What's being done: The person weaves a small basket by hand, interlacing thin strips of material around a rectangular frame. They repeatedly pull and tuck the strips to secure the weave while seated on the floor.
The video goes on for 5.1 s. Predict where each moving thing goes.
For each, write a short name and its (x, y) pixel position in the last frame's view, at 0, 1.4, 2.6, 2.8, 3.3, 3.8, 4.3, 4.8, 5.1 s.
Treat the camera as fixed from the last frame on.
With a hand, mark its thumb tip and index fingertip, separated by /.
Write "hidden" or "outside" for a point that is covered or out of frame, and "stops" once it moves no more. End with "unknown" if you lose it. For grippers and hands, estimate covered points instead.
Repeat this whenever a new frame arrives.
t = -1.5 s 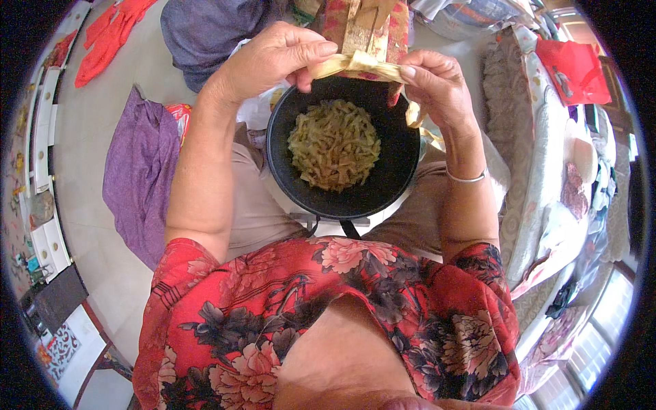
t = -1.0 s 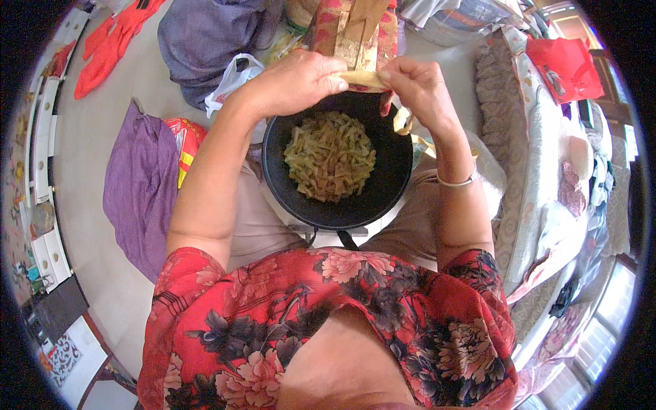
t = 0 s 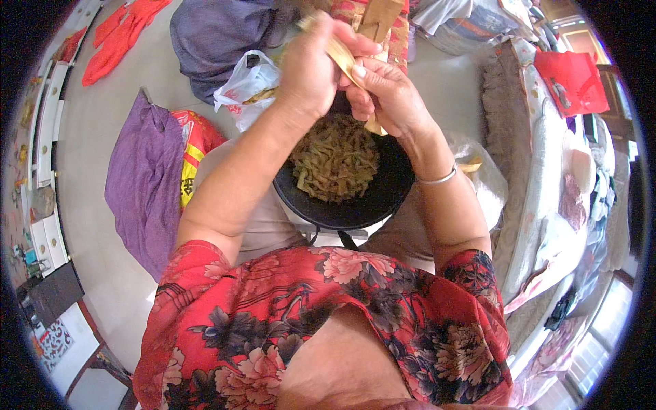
long pale yellow strip: (348, 66) (371, 77) (374, 94) (378, 96) (378, 110) (375, 39) (387, 58) (332, 67) (355, 57)
left hand: (317, 16)/(344, 35) (355, 64)/(354, 63) (352, 94)/(317, 110) (350, 101)/(336, 106) (361, 116)/(346, 117) (361, 36)/(351, 29) (350, 57)/(339, 52) outside/(295, 13) (290, 2)/(316, 9)
right hand: (353, 64)/(345, 82) (363, 87)/(361, 85) (390, 95)/(392, 107) (395, 96)/(395, 106) (397, 104)/(396, 108) (391, 41)/(390, 43) (393, 47)/(397, 55) (347, 74)/(342, 93) (367, 73)/(346, 71)

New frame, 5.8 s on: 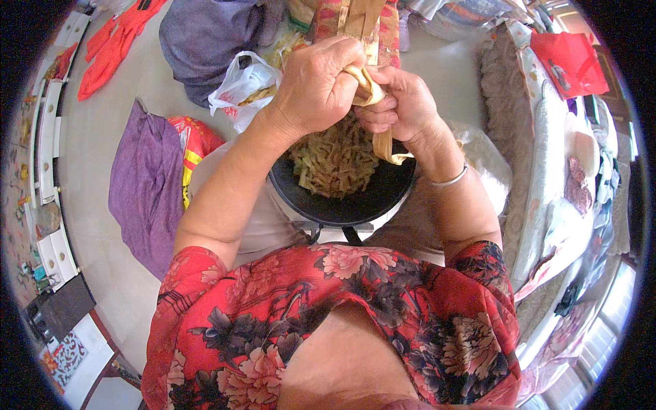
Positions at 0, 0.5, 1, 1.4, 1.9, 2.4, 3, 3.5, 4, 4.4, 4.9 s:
long pale yellow strip: (371, 90) (366, 88) (363, 73) (376, 78) (372, 90) (364, 33) (360, 72) (345, 59) (359, 67) (366, 85) (379, 80)
left hand: (346, 61)/(351, 61) (347, 65)/(337, 65) (367, 87)/(346, 100) (333, 77)/(308, 97) (359, 101)/(348, 90) (346, 34)/(336, 27) (342, 28)/(364, 36) (324, 18)/(340, 15) (343, 58)/(342, 53) (348, 69)/(341, 71) (361, 68)/(348, 66)
right hand: (369, 72)/(372, 88) (372, 87)/(365, 89) (376, 77)/(372, 89) (407, 83)/(403, 87) (384, 88)/(384, 90) (377, 29)/(385, 34) (355, 53)/(346, 65) (339, 74)/(331, 58) (363, 60)/(357, 73) (370, 73)/(364, 72) (400, 80)/(378, 70)

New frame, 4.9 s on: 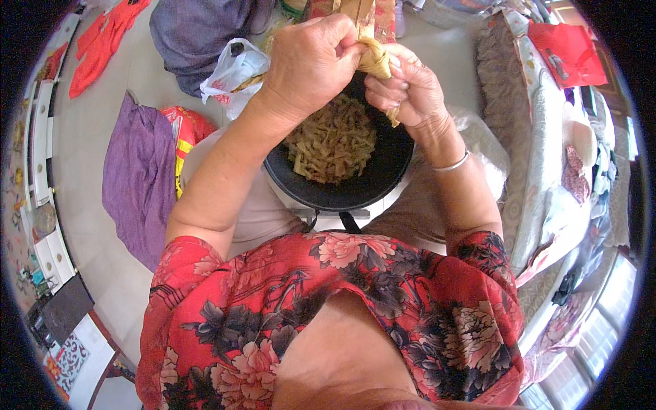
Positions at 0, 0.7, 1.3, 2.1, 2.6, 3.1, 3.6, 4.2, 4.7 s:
long pale yellow strip: (376, 59) (375, 60) (361, 19) (325, 41) (358, 53) (355, 35) (342, 60) (351, 61) (367, 51)
left hand: (358, 48)/(344, 45) (349, 52)/(328, 68) (343, 22)/(332, 17) outside (359, 23)/(368, 13) (340, 52)/(338, 38) (327, 46)/(329, 46) (325, 48)/(317, 48) (342, 48)/(317, 74)
right hand: (398, 59)/(375, 49) (405, 64)/(399, 67) (379, 18)/(382, 27) (340, 48)/(338, 63) (338, 60)/(341, 36) (358, 37)/(360, 57) (338, 63)/(352, 72) (370, 67)/(369, 67) (386, 44)/(376, 51)

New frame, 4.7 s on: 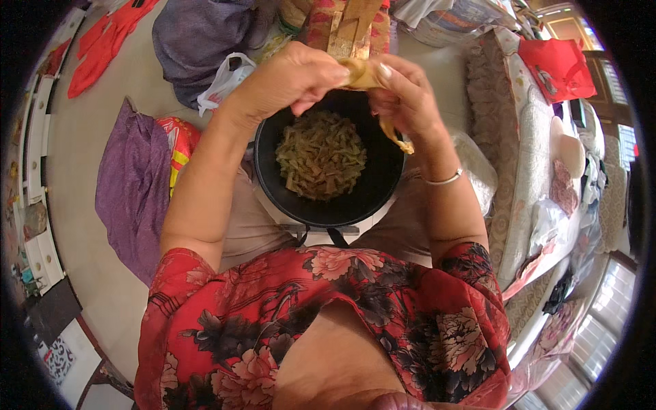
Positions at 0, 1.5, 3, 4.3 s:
long pale yellow strip: (363, 74) (340, 57) (370, 80) (365, 44)
left hand: (340, 71)/(314, 95) (328, 27)/(353, 39) (365, 60)/(350, 61) (344, 43)/(334, 37)
right hand: (381, 68)/(371, 73) (347, 58)/(341, 72) (390, 74)/(370, 72) (380, 46)/(382, 50)

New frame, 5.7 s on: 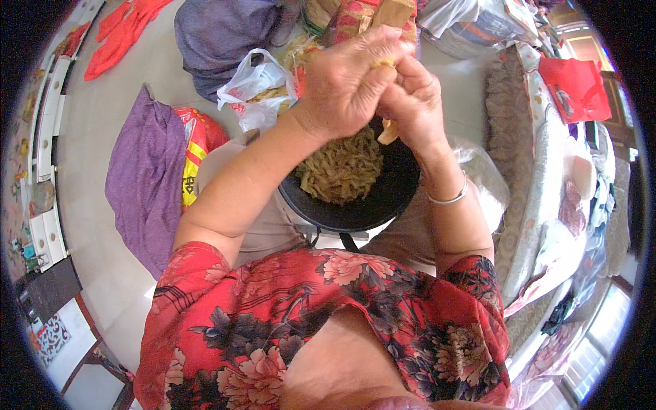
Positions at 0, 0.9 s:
long pale yellow strip: (385, 65) (380, 84)
left hand: (388, 61)/(398, 46) (371, 69)/(373, 74)
right hand: (377, 76)/(371, 61) (383, 86)/(380, 79)

